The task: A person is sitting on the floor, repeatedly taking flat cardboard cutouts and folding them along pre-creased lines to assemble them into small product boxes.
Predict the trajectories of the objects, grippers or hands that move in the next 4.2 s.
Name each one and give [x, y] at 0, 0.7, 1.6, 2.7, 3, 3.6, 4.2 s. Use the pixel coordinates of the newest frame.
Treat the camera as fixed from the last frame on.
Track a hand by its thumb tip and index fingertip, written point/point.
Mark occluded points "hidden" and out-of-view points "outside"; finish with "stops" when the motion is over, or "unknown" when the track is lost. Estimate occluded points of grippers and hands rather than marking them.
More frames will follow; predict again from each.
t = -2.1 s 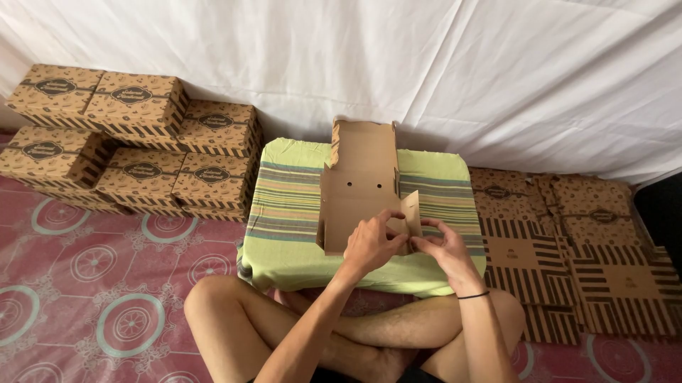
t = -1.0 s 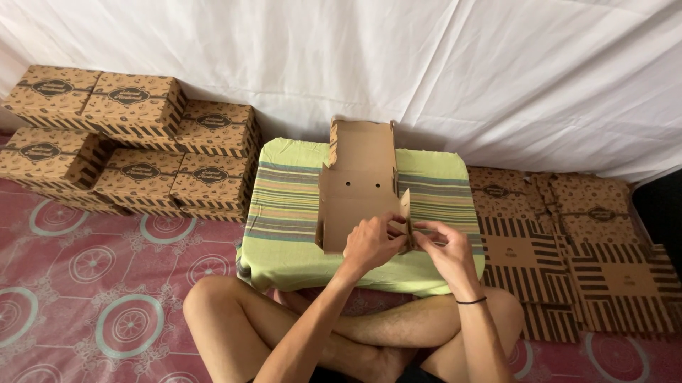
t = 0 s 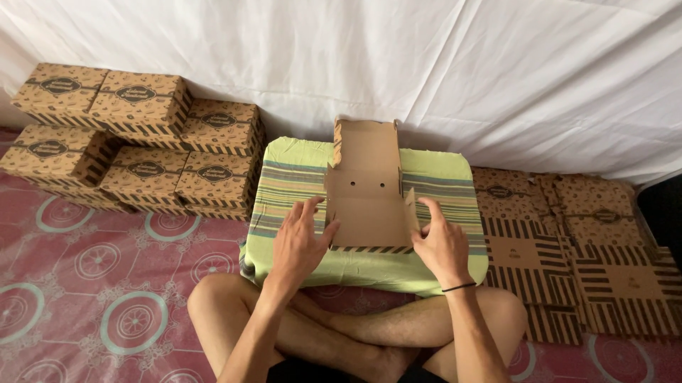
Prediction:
left hand: [337, 224]/[322, 201] [338, 229]/[334, 225] [333, 233]/[323, 213] stops
right hand: [414, 234]/[419, 203] [322, 240]/[341, 225] [335, 232]/[339, 225] [330, 233]/[337, 228] [341, 232]/[338, 229] [338, 233]/[339, 227] [340, 226]/[339, 230]

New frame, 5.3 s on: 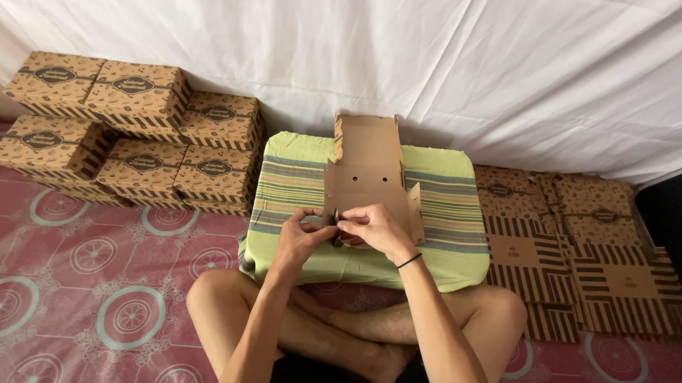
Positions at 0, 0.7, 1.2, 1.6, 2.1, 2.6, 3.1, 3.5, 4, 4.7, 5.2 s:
left hand: [342, 231]/[327, 217] [338, 230]/[328, 214] [337, 230]/[327, 215] [335, 228]/[327, 215] [337, 228]/[328, 218] [341, 232]/[330, 213] [324, 229]/[330, 191] [319, 224]/[320, 199] [324, 225]/[323, 211] [322, 205]/[327, 175] [326, 198]/[340, 169]
right hand: [336, 227]/[339, 215] [333, 227]/[339, 216] [331, 228]/[337, 216] [332, 226]/[338, 215] [332, 225]/[335, 214] [342, 229]/[339, 209] [404, 230]/[417, 220] [405, 240]/[414, 227] [407, 243]/[414, 230] [414, 219]/[418, 181] [406, 199]/[399, 173]

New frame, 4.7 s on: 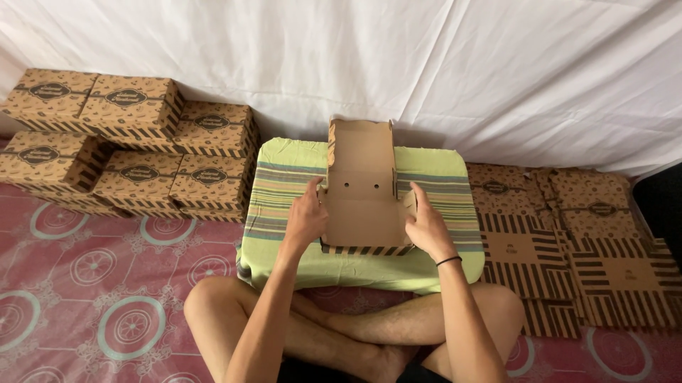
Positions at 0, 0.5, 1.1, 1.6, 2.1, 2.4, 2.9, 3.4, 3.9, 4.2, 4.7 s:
left hand: [316, 209]/[320, 180] [320, 202]/[333, 173] [330, 208]/[325, 194] [334, 186]/[323, 180] [325, 187]/[343, 180] [331, 191]/[339, 184] [355, 190]/[357, 191] [363, 191]/[364, 194] [338, 186]/[340, 191] [343, 190]/[346, 191] [406, 196]/[405, 194]
right hand: [407, 220]/[410, 182] [400, 200]/[392, 175] [392, 205]/[403, 194] [407, 206]/[411, 186] [406, 199]/[387, 177] [394, 193]/[386, 182] [395, 193]/[391, 183] [385, 192]/[375, 190] [399, 191]/[385, 189] [423, 185]/[417, 171] [406, 203]/[408, 190]

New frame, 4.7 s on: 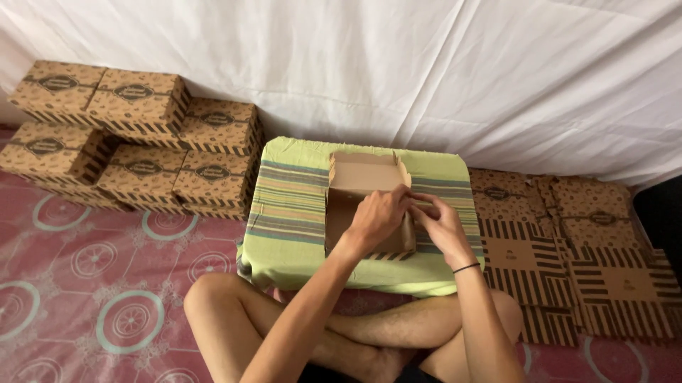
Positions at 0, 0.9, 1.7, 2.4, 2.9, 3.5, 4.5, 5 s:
left hand: [409, 199]/[407, 198] [400, 202]/[401, 198] [409, 200]/[402, 199] [408, 204]/[404, 202] [406, 204]/[402, 202] [394, 216]/[390, 217] [339, 214]/[334, 204] [331, 213]/[330, 194]
right hand: [408, 206]/[411, 193] [405, 202]/[413, 195] [405, 203]/[414, 195] [416, 202]/[425, 192] [409, 202]/[411, 197] [412, 207]/[418, 191] [408, 217]/[423, 178] [341, 199]/[337, 195]

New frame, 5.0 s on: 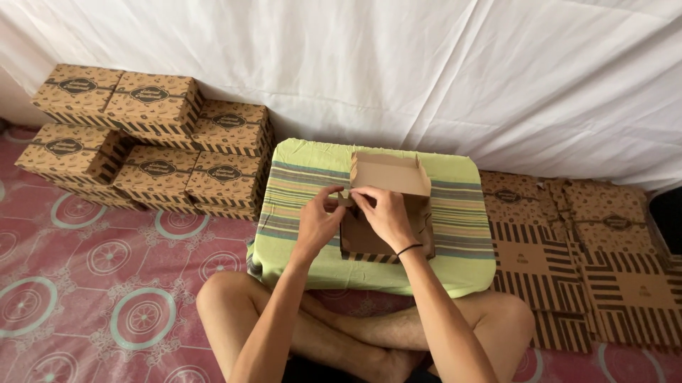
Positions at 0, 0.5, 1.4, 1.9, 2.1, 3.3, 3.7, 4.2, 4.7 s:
left hand: [342, 208]/[342, 189] [350, 198]/[343, 191] [353, 202]/[340, 193] [350, 199]/[339, 193] [351, 199]/[340, 192] [352, 197]/[343, 194] [354, 200]/[344, 191] [349, 207]/[350, 190] [336, 205]/[335, 176]
right hand: [353, 194]/[349, 190] [359, 195]/[359, 196] [353, 198]/[353, 196] [351, 198]/[352, 196] [360, 197]/[358, 198] [355, 199]/[352, 201] [357, 200]/[357, 201] [361, 208]/[360, 203] [416, 215]/[426, 224]

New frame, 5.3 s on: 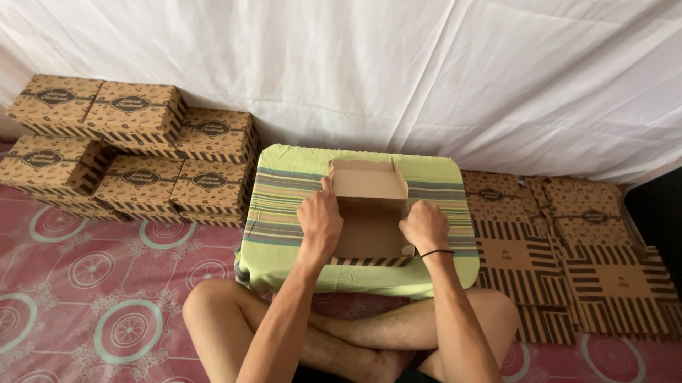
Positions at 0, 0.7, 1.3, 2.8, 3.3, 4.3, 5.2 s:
brown cardboard box with striped sides: [370, 212] [369, 210] [371, 195] [374, 208] stops
left hand: [324, 216]/[322, 180] [327, 225]/[321, 181] [333, 175]/[324, 163] [331, 165]/[315, 150] [339, 169]/[338, 151] [332, 166]/[336, 157] [335, 176]/[335, 161]
right hand: [408, 218]/[414, 224] [405, 229]/[411, 221] [412, 182]/[422, 169] [435, 169]/[437, 165] [436, 171]/[437, 166] [442, 172]/[447, 169] [432, 186]/[442, 171]

